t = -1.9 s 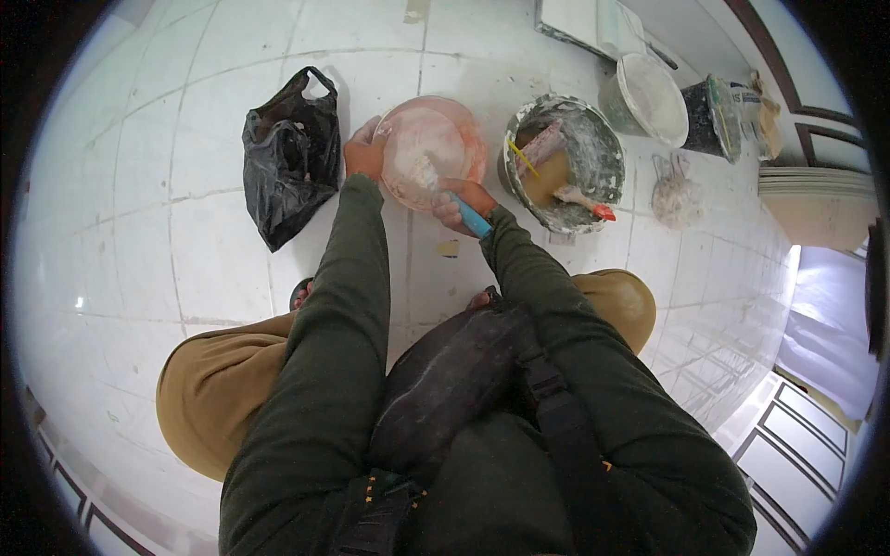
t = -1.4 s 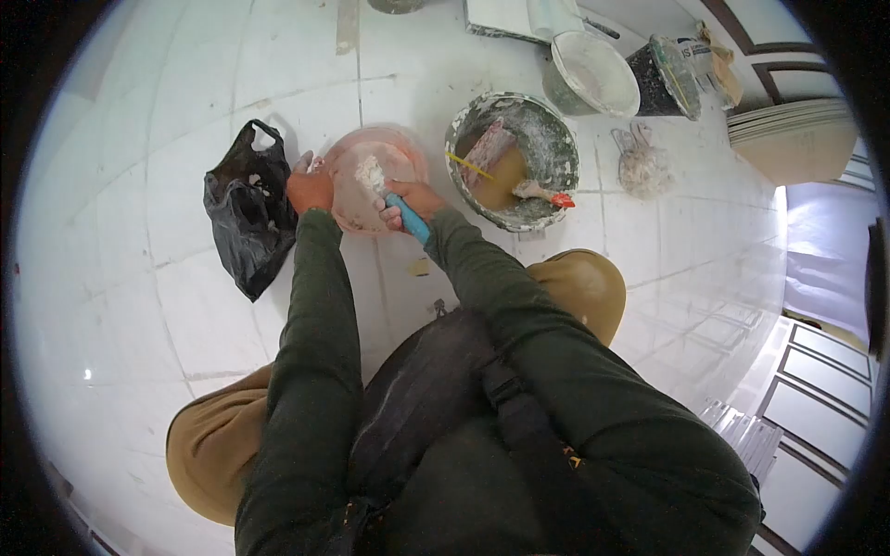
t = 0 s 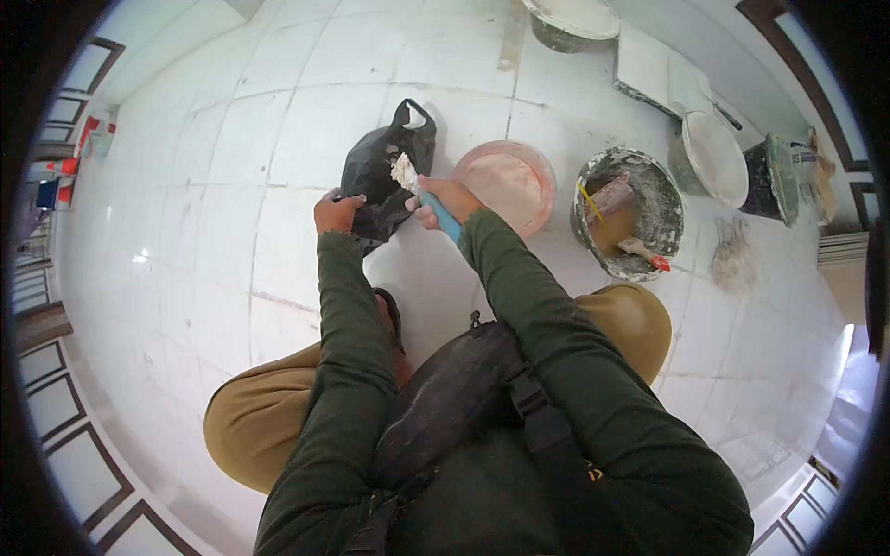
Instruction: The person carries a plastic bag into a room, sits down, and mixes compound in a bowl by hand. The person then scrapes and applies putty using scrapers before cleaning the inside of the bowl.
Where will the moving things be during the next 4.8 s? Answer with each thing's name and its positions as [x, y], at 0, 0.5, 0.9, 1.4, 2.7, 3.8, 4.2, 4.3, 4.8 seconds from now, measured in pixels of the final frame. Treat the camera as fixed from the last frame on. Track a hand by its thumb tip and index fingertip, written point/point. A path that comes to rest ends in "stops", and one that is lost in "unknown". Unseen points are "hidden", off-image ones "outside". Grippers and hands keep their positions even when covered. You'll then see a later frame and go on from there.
putty knife with blue handle: [424, 197] [415, 202] [418, 206] [414, 215] [429, 210] [466, 192] [530, 151] [542, 155] [529, 210]
black plastic bag: [384, 175] [400, 176] [407, 170] [415, 162] [437, 148] [391, 166] stops
left hand: [360, 202]/[333, 191] [367, 191]/[371, 186] [370, 192]/[382, 186] [379, 184]/[382, 169] [417, 179]/[420, 171] [342, 181]/[335, 174] [455, 175]/[447, 166] [461, 194]/[448, 188] [456, 186]/[448, 167]
right hand: [422, 178]/[412, 186] [410, 184]/[403, 188] [411, 183]/[406, 189] [403, 190]/[399, 202] [423, 202]/[422, 198] [459, 168]/[460, 183] [525, 134]/[521, 136] [541, 140]/[537, 143] [520, 195]/[524, 186]

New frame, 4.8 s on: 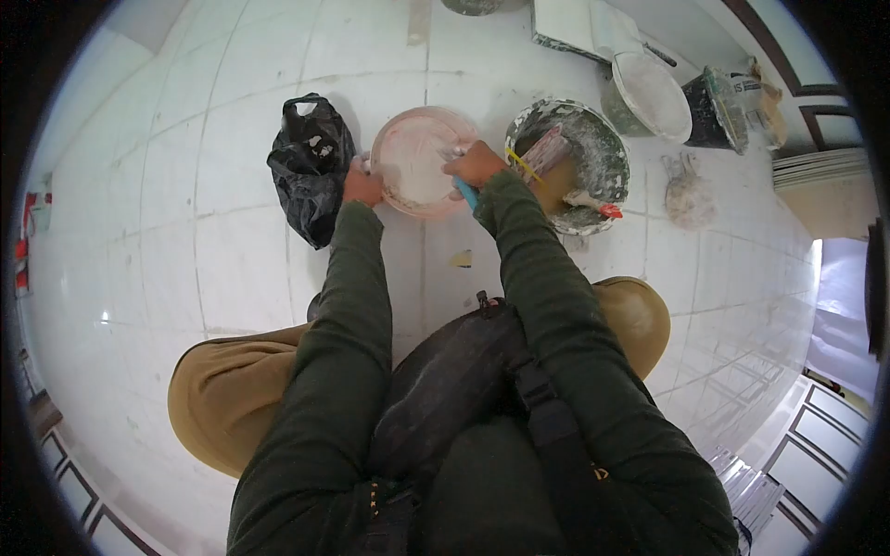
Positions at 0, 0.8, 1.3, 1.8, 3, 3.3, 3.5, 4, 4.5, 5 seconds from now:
putty knife with blue handle: [460, 182] [401, 197] [414, 197] [408, 176] [446, 181] [454, 174] [450, 180] [433, 218] [439, 185] [398, 166]
black plastic bag: [309, 170] [309, 170] [309, 170] [309, 170] [309, 170] [309, 170] [309, 170] [309, 170] [309, 170] [301, 151]
left hand: [380, 173]/[369, 156] [372, 154]/[374, 138] [370, 148]/[373, 134] [378, 143]/[380, 128] [377, 138]/[377, 124] [381, 136]/[382, 123] [388, 132]/[390, 119] [392, 130]/[390, 118] [377, 154]/[378, 144] [297, 170]/[253, 170]
right hand: [447, 169]/[450, 158] [402, 214]/[408, 206] [419, 202]/[424, 189] [405, 194]/[407, 183] [437, 190]/[447, 176] [445, 184]/[455, 176] [440, 191]/[447, 186] [411, 199]/[416, 208] [435, 169]/[425, 173] [395, 145]/[388, 155]

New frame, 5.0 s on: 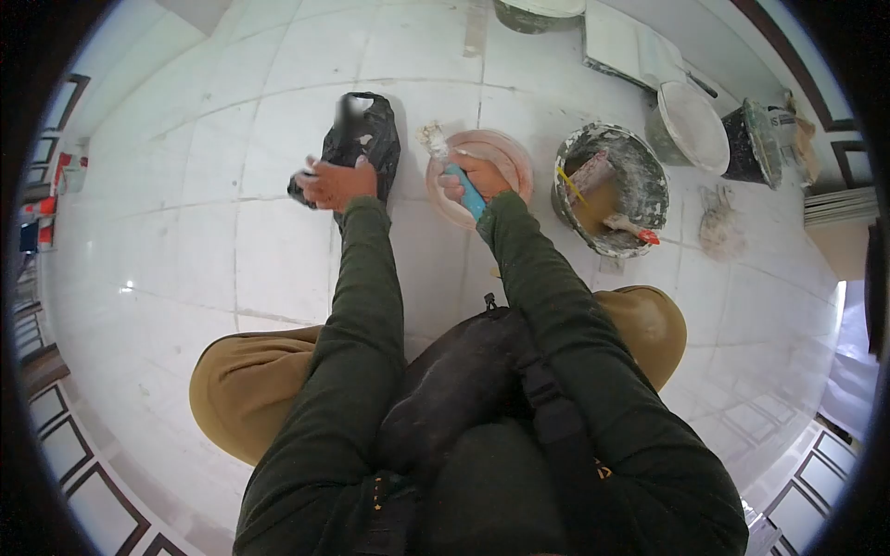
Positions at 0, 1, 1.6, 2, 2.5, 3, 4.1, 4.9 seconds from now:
putty knife with blue handle: [453, 172] [396, 186] [395, 188] [378, 197] [385, 194] [394, 166] [417, 69] [436, 86]
black plastic bag: [356, 147] [349, 184] [383, 167] [393, 152] [390, 150] [378, 172] [378, 163] [378, 163]
left hand: [353, 164]/[309, 159] [332, 207]/[315, 191] [356, 190]/[355, 174] [376, 183]/[374, 173] [373, 179]/[366, 171] [332, 166]/[313, 158] [438, 64]/[433, 66] [456, 88]/[441, 90]
right hand: [453, 152]/[445, 161] [392, 164]/[382, 173] [386, 177]/[381, 187] [372, 199]/[372, 193] [388, 201]/[389, 198] [399, 152]/[400, 158] [723, 247]/[734, 256] [710, 237]/[714, 238]

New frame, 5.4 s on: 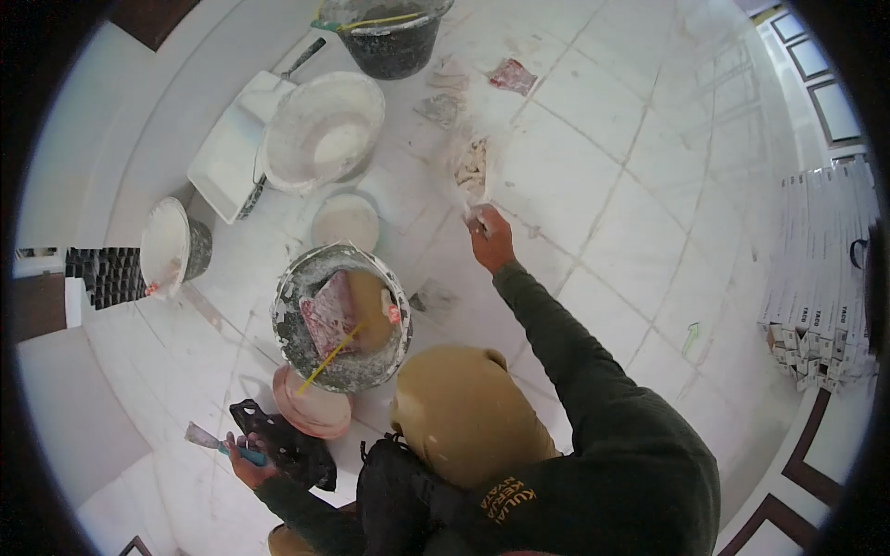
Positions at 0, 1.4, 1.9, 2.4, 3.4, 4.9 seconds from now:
putty knife with blue handle: [225, 448] [277, 479] [289, 483] [296, 481] [296, 491] [301, 486]
clear plastic bag with white lumps: [474, 167] [405, 275] stops
flat rectangular scraper blade: [434, 299] [209, 465] [286, 460] [277, 447] [278, 445] [279, 457]
left hand: [227, 440]/[229, 432] [279, 483]/[284, 475] [295, 485]/[292, 479] [305, 486]/[299, 476] [302, 495]/[300, 487] [310, 489]/[301, 479]
right hand: [475, 219]/[472, 214] [220, 485]/[203, 455] [298, 461]/[283, 463] [295, 453]/[278, 455] [292, 449]/[276, 449] [294, 462]/[278, 463]

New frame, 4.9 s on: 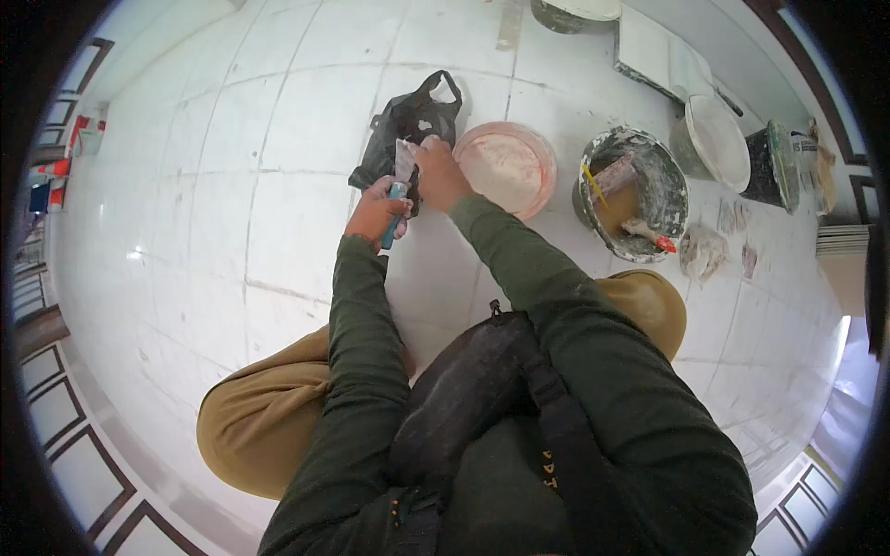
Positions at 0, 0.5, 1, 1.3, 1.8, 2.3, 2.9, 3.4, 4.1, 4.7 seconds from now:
pink plastic bowl: [505, 171] [505, 171] [505, 171] [505, 171] [505, 171] [505, 171] [505, 171] [505, 171] [500, 171] [519, 130]
putty knife with blue handle: [398, 189] [387, 186] [379, 188] [377, 183] [372, 193] [358, 162] [363, 166] [409, 139] [546, 154] [554, 159]
flat rectangular scraper blade: [420, 147] [420, 135] [421, 141] [439, 138] [435, 135] [443, 214] [451, 222] [456, 239] [460, 243] [464, 247]
left hand: [405, 203]/[405, 186] [396, 197]/[392, 176] [386, 197]/[390, 180] [382, 187]/[385, 176] [376, 197]/[380, 183] [361, 156]/[369, 146] [368, 161]/[374, 152] [412, 135]/[415, 124] [482, 195]/[449, 180] [471, 140]/[467, 115]
right hand: [421, 170]/[408, 148] [428, 146]/[431, 132] [422, 140]/[421, 136] [442, 142]/[441, 135] [436, 147]/[431, 130] [446, 208]/[444, 199] [453, 225]/[454, 220] [473, 243]/[478, 236] [532, 152]/[537, 139] [541, 131]/[541, 118]

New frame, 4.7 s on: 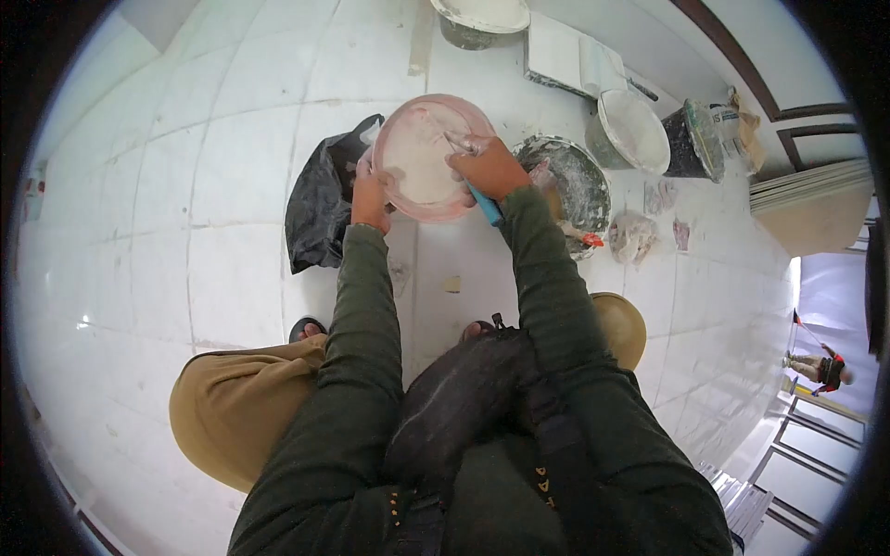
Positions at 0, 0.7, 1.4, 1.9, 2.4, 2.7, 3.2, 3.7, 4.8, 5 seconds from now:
pink plastic bowl: [434, 157] [432, 142] [414, 143] [467, 151] [459, 156] [453, 159] [459, 171] [459, 170] [427, 172] [441, 172]
putty knife with blue handle: [470, 182] [414, 201] [450, 205] [468, 198] [457, 207] [464, 239] [467, 235] [456, 211] [465, 219] [429, 238]
left hand: [389, 175]/[382, 150] [349, 137]/[371, 125] [332, 119]/[355, 109] [396, 118]/[406, 112] [390, 126]/[403, 121] [383, 126]/[393, 120] [397, 125]/[398, 124] [383, 129]/[388, 131] [366, 127]/[378, 130] [372, 128]/[381, 132]
right hand: [454, 157]/[454, 144] [393, 184]/[390, 164] [431, 192]/[416, 163] [439, 170]/[439, 146] [430, 180]/[433, 165] [432, 205]/[432, 191] [438, 205]/[432, 193] [434, 182]/[421, 162] [436, 195]/[426, 181] [402, 212]/[398, 199]

